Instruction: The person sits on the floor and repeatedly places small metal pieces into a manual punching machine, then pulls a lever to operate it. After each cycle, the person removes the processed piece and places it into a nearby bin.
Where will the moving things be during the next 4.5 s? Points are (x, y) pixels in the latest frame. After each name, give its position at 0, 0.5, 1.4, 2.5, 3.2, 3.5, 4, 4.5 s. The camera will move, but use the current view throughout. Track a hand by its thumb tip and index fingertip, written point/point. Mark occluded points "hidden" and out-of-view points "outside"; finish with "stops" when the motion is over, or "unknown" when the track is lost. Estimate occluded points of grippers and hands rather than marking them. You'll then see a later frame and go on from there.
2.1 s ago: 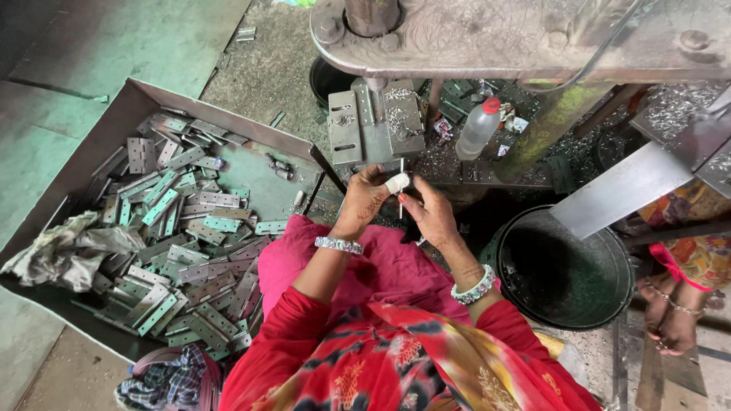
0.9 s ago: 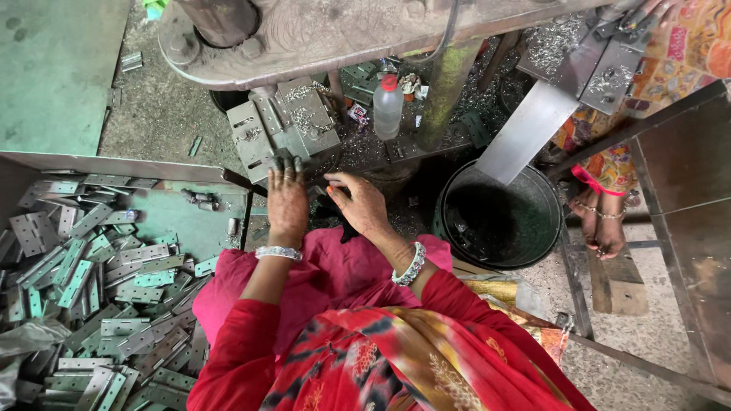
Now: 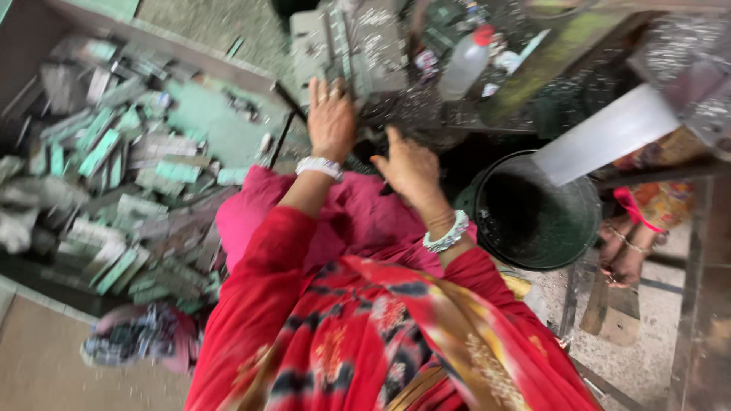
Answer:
steel hinge with holes: (342, 78) (345, 65) (337, 45) (332, 24) (350, 73) (355, 78) (357, 88) (342, 76)
bent metal lever with black grip: (383, 156) (389, 163) (385, 165) (385, 183) (382, 157) (382, 158) (383, 159) (376, 159)
left hand: (354, 109)/(347, 91) (361, 89)/(345, 74) (356, 92)/(343, 68) (348, 62)/(337, 44) (352, 92)/(342, 72) (359, 89)/(358, 75) (373, 108)/(351, 84) (360, 102)/(342, 85)
right hand: (375, 162)/(392, 133) (388, 190)/(399, 149) (385, 186)/(399, 162) (378, 190)/(392, 165) (376, 162)/(392, 151) (379, 165)/(394, 152) (382, 163)/(399, 152) (372, 165)/(389, 148)

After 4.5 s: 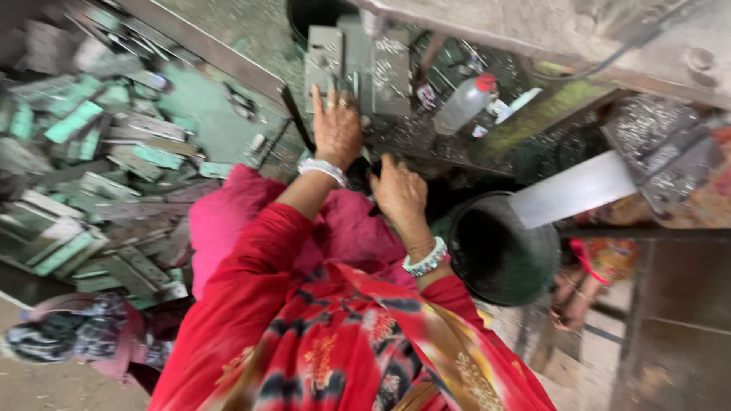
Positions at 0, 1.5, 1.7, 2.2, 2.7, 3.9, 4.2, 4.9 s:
steel hinge with holes: (352, 91) (352, 65) (348, 59) (347, 62) hidden hidden hidden hidden
steel hinge with holes: hidden hidden hidden hidden hidden hidden (330, 141) (369, 163)
bent metal lever with black grip: (376, 171) (399, 178) (398, 192) (351, 216) (306, 204) (413, 170) (429, 204) (429, 204)
left hand: (366, 117)/(351, 99) (354, 87)/(344, 71) (355, 95)/(345, 82) (358, 89)/(350, 64) (206, 137)/(208, 136) (194, 151)/(191, 155) (315, 132)/(323, 116) (370, 148)/(367, 138)
right hand: (371, 176)/(389, 162) (372, 200)/(390, 184) (372, 199)/(392, 178) (365, 215)/(386, 194) (373, 185)/(388, 173) (362, 176)/(379, 157) (357, 168)/(378, 133) (380, 168)/(380, 144)

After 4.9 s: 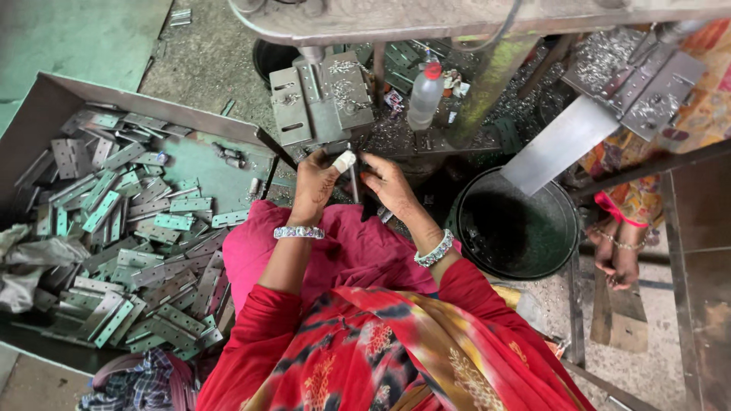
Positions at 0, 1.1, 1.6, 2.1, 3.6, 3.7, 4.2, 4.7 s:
steel hinge with holes: (353, 174) (358, 176) (359, 175) (352, 177) (321, 119) (320, 117) (311, 104) (313, 101)
bent metal lever with black grip: (368, 202) (368, 202) (368, 202) (368, 202) (290, 187) (285, 186) (309, 201) (312, 202)
left hand: (349, 159)/(344, 150) (358, 164)/(355, 162) (358, 166)/(356, 164) (354, 165)/(338, 173) (337, 141)/(319, 121) (328, 139)/(315, 126) (323, 127)/(311, 115) (320, 123)/(313, 113)
right hand: (363, 175)/(358, 153) (358, 176)/(353, 166) (362, 174)/(355, 163) (355, 176)/(350, 164) (355, 191)/(365, 156) (354, 198)/(361, 157) (356, 218)/(362, 186) (350, 214)/(364, 185)

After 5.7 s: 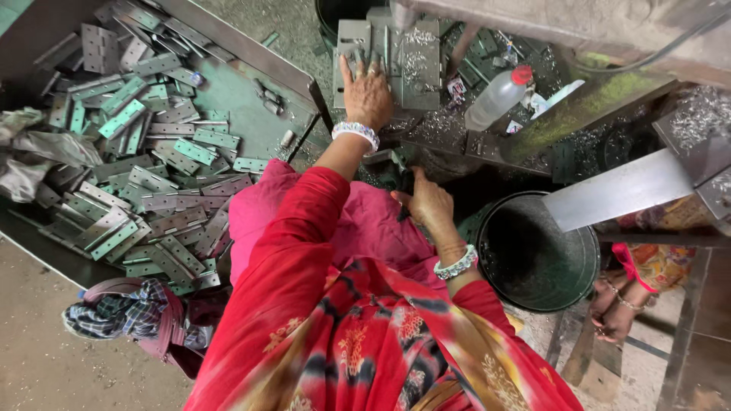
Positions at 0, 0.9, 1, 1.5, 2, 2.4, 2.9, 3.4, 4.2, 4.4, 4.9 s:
steel hinge with holes: (384, 53) (387, 34) (408, 24) (420, 100) (416, 79) (413, 92) (396, 85) (388, 80) (418, 99) (417, 92) (415, 92)
bent metal lever with black grip: (405, 179) (400, 186) (413, 179) (443, 139) (434, 144) (436, 146) (435, 145) (440, 144) (428, 149) stops
left hand: (388, 83)/(382, 63) (393, 71)/(386, 45) (400, 64)/(396, 49) (410, 133)/(403, 91) (421, 91)/(410, 67) (414, 114)/(412, 70) (397, 95)/(397, 82) (385, 91)/(378, 79) (421, 119)/(414, 96) (415, 112)/(404, 93) (412, 113)/(404, 93)
right hand: (394, 189)/(417, 165) (389, 196)/(410, 174) (396, 192)/(421, 175) (439, 161)/(450, 153) (436, 167)/(447, 158) (437, 170)/(448, 161) (436, 166)/(447, 158) (441, 159)/(449, 157) (431, 163)/(438, 159) stops

